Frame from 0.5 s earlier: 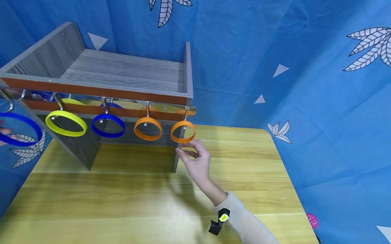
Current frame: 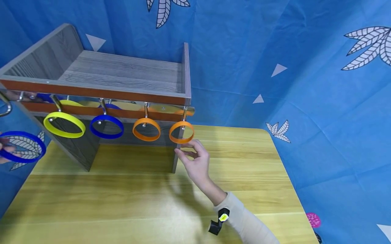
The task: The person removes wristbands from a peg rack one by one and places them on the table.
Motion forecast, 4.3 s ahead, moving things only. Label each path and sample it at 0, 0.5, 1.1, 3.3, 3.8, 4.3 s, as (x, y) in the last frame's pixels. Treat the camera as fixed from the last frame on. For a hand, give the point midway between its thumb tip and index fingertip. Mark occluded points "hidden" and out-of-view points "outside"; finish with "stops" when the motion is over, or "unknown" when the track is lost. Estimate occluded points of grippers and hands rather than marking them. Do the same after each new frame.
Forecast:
blue wristband: hidden (36, 168) (43, 183) (58, 188) stops

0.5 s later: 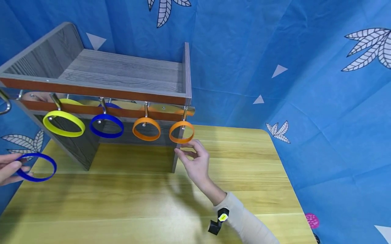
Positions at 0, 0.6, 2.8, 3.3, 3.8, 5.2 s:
blue wristband: (35, 167) (42, 182) (57, 187) stops
left hand: (24, 156) (34, 173) (46, 178) (38, 166) (44, 153) (47, 127)

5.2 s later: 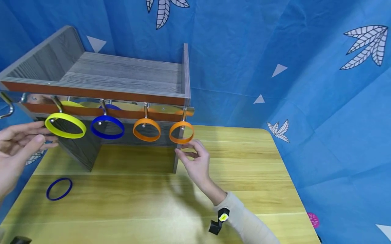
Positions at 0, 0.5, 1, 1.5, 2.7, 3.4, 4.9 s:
yellow wristband: (65, 125) (65, 125) (65, 126) (65, 127) (61, 126) (58, 129) (61, 159)
left hand: (49, 129) (51, 125) (53, 123) (55, 122) (49, 120) (48, 122) (50, 153)

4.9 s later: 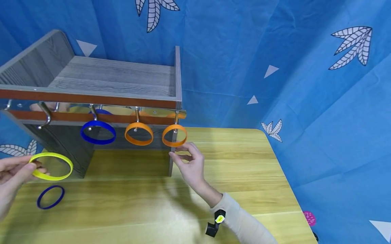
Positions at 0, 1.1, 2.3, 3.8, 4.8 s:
yellow wristband: (51, 166) (74, 183) (82, 194) stops
left hand: (39, 159) (70, 177) (78, 184) (75, 186) (80, 166)

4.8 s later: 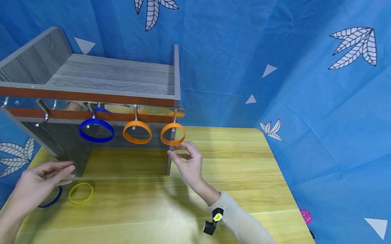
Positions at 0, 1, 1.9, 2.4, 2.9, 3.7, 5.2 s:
left hand: (78, 164) (78, 141) (81, 131) (83, 131) (85, 129) (87, 130) (82, 129)

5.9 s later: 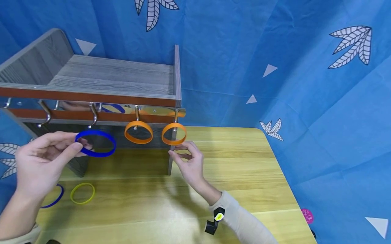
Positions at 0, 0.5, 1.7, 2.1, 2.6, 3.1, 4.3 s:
blue wristband: (96, 144) (95, 158) (108, 176) (110, 183) (110, 191) stops
left hand: (84, 139) (84, 154) (102, 173) (106, 177) (107, 184) (108, 186) (108, 187)

